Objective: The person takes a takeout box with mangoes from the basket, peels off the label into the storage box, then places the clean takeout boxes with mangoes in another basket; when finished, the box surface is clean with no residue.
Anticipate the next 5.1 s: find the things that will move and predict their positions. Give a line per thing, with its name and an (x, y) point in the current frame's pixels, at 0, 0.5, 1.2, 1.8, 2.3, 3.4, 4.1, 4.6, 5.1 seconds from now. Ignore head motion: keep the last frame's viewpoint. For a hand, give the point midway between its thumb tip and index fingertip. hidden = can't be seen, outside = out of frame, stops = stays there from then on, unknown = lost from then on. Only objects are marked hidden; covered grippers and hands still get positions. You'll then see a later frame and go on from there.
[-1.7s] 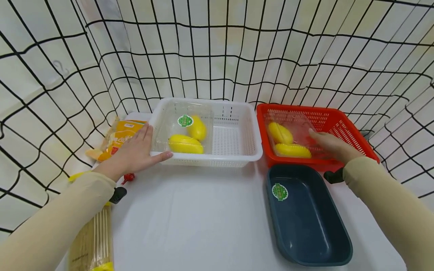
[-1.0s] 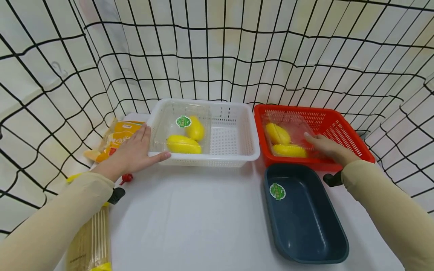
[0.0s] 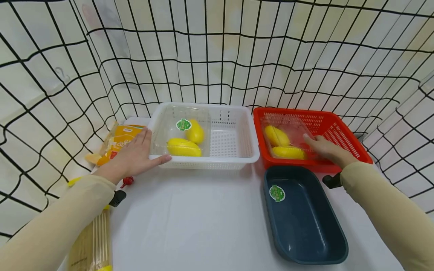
clear takeout box with two mangoes: (182, 132) (182, 132) (182, 132) (182, 132) (182, 131) (184, 119) (197, 145) (194, 219) (203, 222)
round green and white label: (184, 125) (184, 125) (184, 125) (184, 125) (181, 121) (180, 109) (198, 136) (192, 212) (201, 211)
right hand: (300, 138) (292, 115) (208, 104) (196, 126) (193, 118) (198, 106) (216, 133) (210, 195) (217, 203)

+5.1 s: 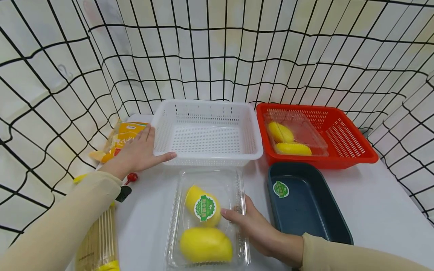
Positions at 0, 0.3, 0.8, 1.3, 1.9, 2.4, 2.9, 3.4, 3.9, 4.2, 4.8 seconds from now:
left hand: (157, 140) (156, 140) (156, 140) (169, 142) (214, 195) (212, 202) (210, 198) (206, 199) stops
right hand: (221, 199) (223, 201) (224, 202) (224, 201) (227, 194) (225, 194) (222, 201) (221, 200) (221, 198) (220, 199) (215, 210)

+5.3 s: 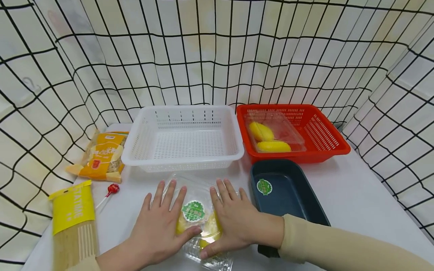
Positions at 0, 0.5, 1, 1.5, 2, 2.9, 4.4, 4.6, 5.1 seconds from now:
round green and white label: (193, 211) (196, 211) (198, 210) (198, 210) (197, 209) (197, 209) (197, 209) (201, 211) (202, 211)
right hand: (197, 217) (202, 212) (202, 210) (200, 209) (200, 209) (182, 212) (182, 218) (182, 215) (184, 212)

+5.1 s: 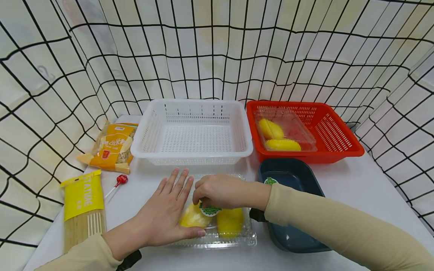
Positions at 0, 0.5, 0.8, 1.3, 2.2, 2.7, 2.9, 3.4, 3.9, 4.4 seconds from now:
round green and white label: (210, 207) (210, 207) (212, 208) (218, 209) (265, 194) (284, 193) (282, 198) (279, 208) stops
right hand: (191, 207) (193, 206) (198, 206) (207, 205) (259, 189) (276, 186) (273, 190) (267, 198) (265, 201) (264, 201)

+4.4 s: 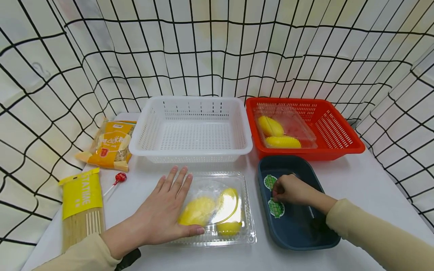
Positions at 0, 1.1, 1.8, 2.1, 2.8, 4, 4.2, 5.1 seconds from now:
right hand: (264, 199) (265, 191) (214, 191) (210, 199) (208, 201) (210, 196) (209, 185) (222, 194)

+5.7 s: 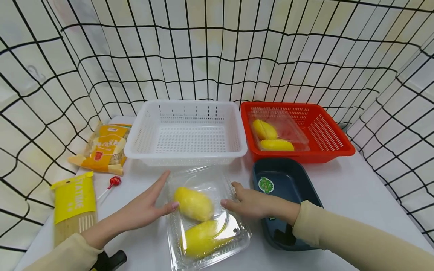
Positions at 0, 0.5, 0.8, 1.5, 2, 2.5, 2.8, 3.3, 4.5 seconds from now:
clear takeout box with two mangoes: (202, 216) (202, 215) (201, 214) (201, 210) (199, 210) (207, 212) (212, 211) (214, 212) (227, 201)
left hand: (167, 184) (171, 179) (176, 181) (177, 180) (177, 180) (175, 177) (167, 165) (135, 139) unknown
right hand: (219, 194) (218, 200) (218, 200) (213, 185) (208, 188) (217, 192) (225, 192) (225, 193) (231, 179)

